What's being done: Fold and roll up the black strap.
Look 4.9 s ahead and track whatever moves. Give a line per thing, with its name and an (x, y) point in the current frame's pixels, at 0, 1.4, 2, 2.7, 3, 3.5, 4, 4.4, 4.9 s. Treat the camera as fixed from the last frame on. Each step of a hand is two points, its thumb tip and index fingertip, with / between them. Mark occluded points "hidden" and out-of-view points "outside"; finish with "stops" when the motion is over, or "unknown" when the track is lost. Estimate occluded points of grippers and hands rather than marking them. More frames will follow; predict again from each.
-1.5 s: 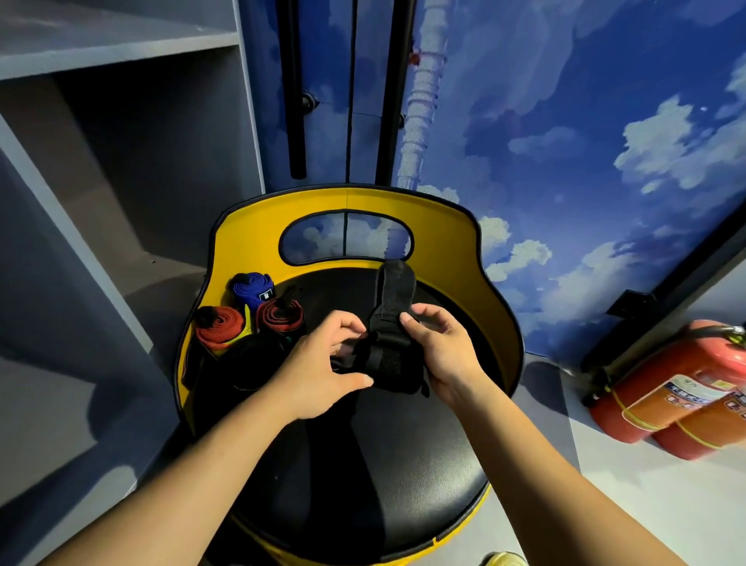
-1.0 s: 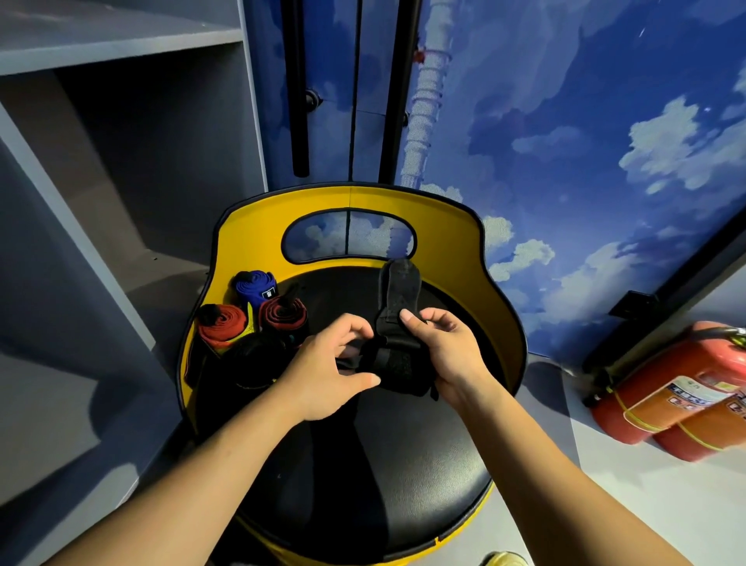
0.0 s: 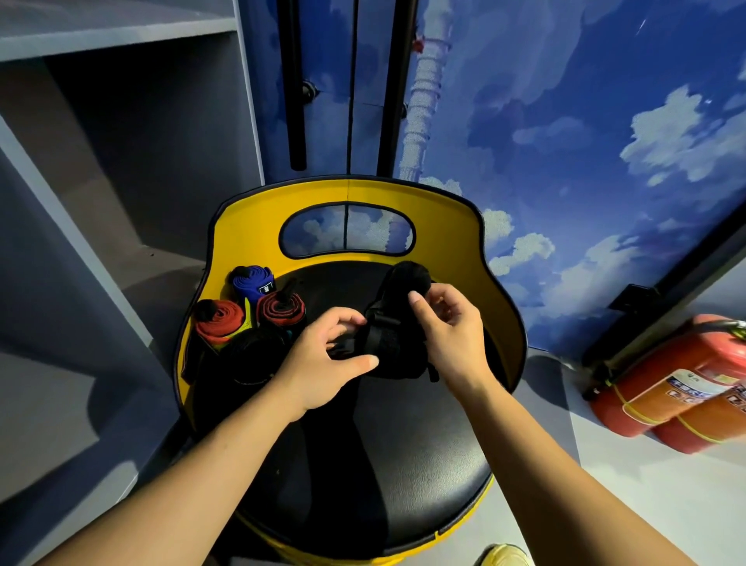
black wrist strap with yellow lettering: (394, 335) (396, 338) (399, 339) (390, 335) (396, 332) (396, 328) (392, 309) (360, 304) (353, 291)
left hand: (374, 362)/(369, 324) (371, 365)/(370, 332) (378, 367)/(373, 334) (370, 357)/(364, 324) (374, 357)/(368, 324) (365, 356)/(358, 327) (365, 336)/(359, 300) (340, 307)/(334, 290) (325, 293)/(325, 285)
right hand: (413, 292)/(415, 302) (433, 274)/(426, 274) (437, 271)/(431, 283) (407, 301)/(406, 302) (405, 313)/(401, 304) (427, 290)/(417, 285) (424, 269)/(418, 266) (394, 302)/(382, 294) (375, 323)/(409, 316)

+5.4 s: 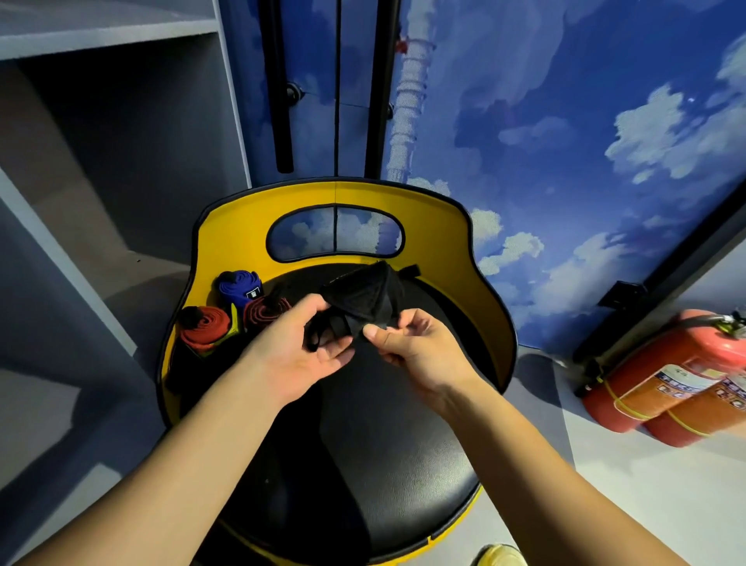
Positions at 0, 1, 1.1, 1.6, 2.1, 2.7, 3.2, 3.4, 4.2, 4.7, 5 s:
black wrist strap with yellow lettering: (364, 301) (387, 306) (383, 308) (370, 320) (376, 344) (338, 318) (343, 309) (354, 305) (363, 313) (350, 375) (355, 382)
left hand: (333, 303)/(341, 306) (352, 330)/(344, 284) (349, 313)/(355, 284) (358, 336)/(364, 311) (363, 357)/(365, 329) (324, 316)/(322, 292) (326, 307)/(327, 288) (334, 309)/(337, 291) (344, 327)/(339, 299) (347, 402)/(337, 380) (343, 407)/(331, 391)
right hand: (365, 334)/(403, 325) (386, 317)/(380, 294) (384, 322)/(378, 297) (371, 321)/(375, 306) (397, 285)/(392, 290) (363, 324)/(355, 312) (365, 314)/(361, 298) (367, 305)/(395, 283) (368, 335)/(383, 311) (350, 410)/(369, 382) (357, 413)/(372, 389)

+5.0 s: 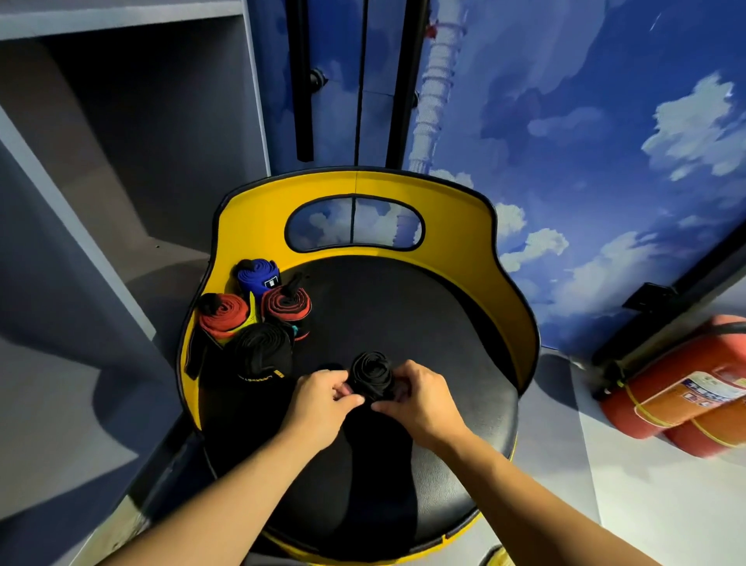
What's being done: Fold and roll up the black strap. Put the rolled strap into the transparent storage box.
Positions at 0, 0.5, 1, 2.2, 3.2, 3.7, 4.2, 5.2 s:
black wrist strap with yellow lettering: (372, 376) (373, 371) (334, 340) hidden hidden hidden hidden hidden
transparent storage box: hidden hidden hidden outside outside outside outside (436, 313)
left hand: (360, 400)/(348, 383) (364, 388)/(349, 366) (323, 366)/(315, 341) (341, 310)/(342, 301) unknown
right hand: (374, 407)/(390, 383) (377, 400)/(391, 388) (337, 370)/(351, 340) (371, 328)/(380, 293) unknown

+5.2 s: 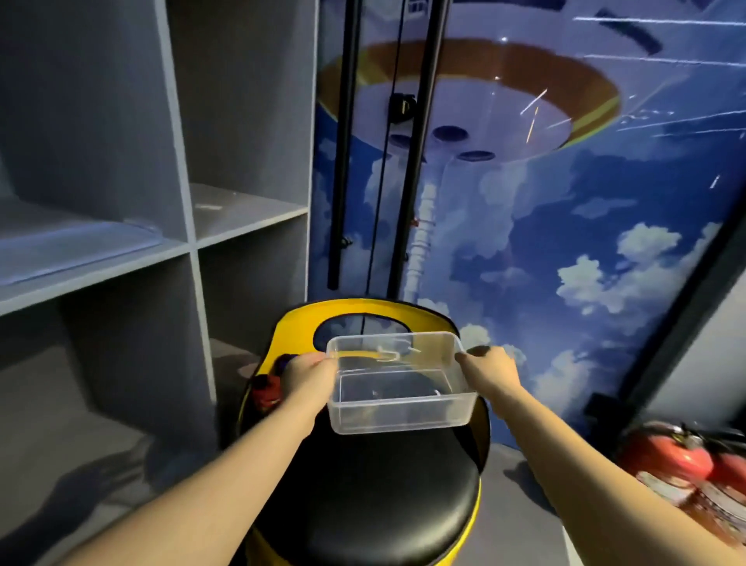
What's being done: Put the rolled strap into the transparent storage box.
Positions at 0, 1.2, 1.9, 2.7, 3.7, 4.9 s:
transparent storage box: (399, 383) (382, 456) (377, 445) stops
large black rolled strap: hidden (294, 408) (287, 413) (300, 390) (365, 456) (359, 446)
left hand: (332, 363)/(339, 366) (330, 423)/(325, 416) (269, 417)/(265, 406) (275, 413)/(281, 384) (324, 440)/(332, 421) (326, 447)/(333, 421)
right hand: (457, 354)/(461, 371) (434, 430)/(444, 429) (295, 430)/(308, 410) (299, 408)/(315, 381) (378, 479)/(369, 434) (368, 469)/(359, 421)

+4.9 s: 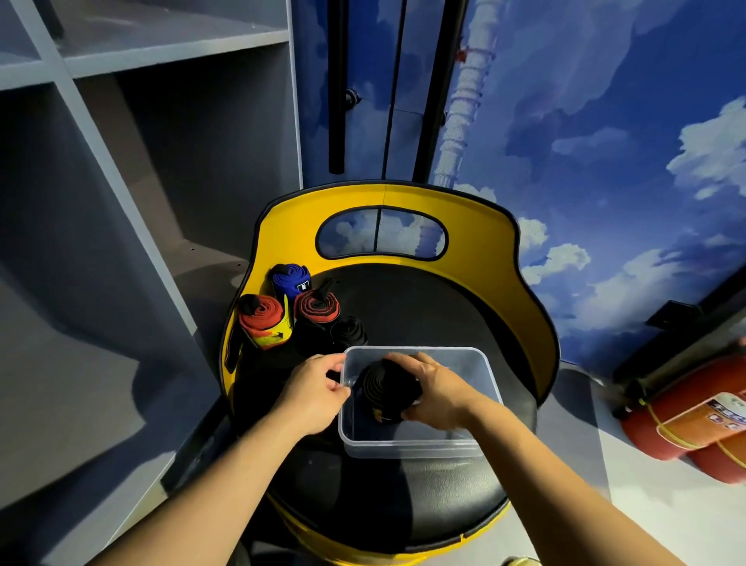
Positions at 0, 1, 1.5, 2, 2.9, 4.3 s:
large black rolled strap: (389, 389) (369, 376) (370, 378) (369, 377) (369, 378) (377, 392)
red and yellow rolled strap: (265, 320) (265, 320) (265, 320) (274, 316) (275, 331) (410, 332)
left hand: (343, 387)/(350, 353) (359, 400)/(341, 352) (339, 368)/(325, 340) (277, 329)/(266, 290) (283, 351)/(264, 322) (390, 342)/(395, 312)
right hand: (402, 414)/(385, 353) (377, 401)/(388, 359) (381, 393)/(388, 355) (379, 394)/(386, 358) (382, 397)/(386, 359) (420, 344)/(431, 313)

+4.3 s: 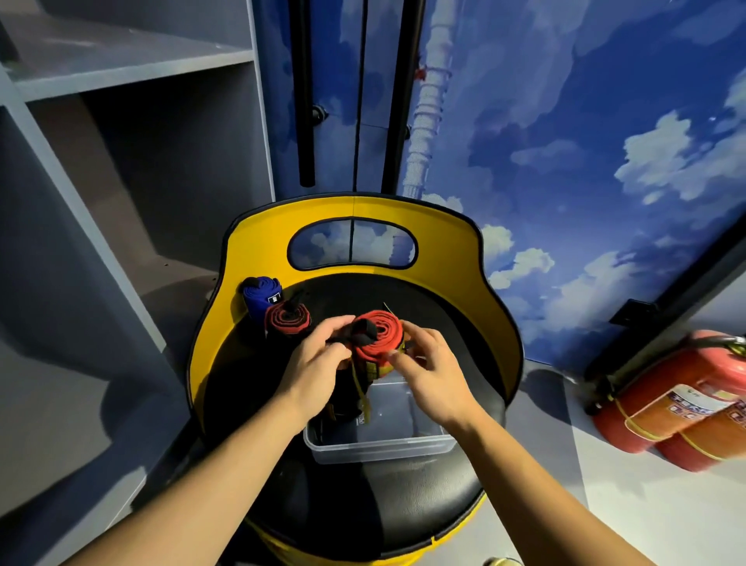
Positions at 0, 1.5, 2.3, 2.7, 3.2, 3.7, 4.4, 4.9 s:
red and yellow rolled strap: (377, 340) (403, 382) (403, 396) (396, 384) (390, 378) stops
left hand: (353, 350)/(359, 321) (356, 398)/(352, 361) (354, 399)/(352, 362) (356, 399)/(353, 362) (355, 397)/(351, 359) (351, 398)/(351, 358) (345, 396)/(345, 362) (336, 384)/(341, 356)
right hand: (383, 350)/(395, 320) (393, 401)/(395, 349) (389, 374)/(422, 363) (392, 403)/(395, 354) (376, 393)/(397, 359) (393, 395)/(396, 359) (404, 398)/(400, 376) (404, 390)/(399, 368)

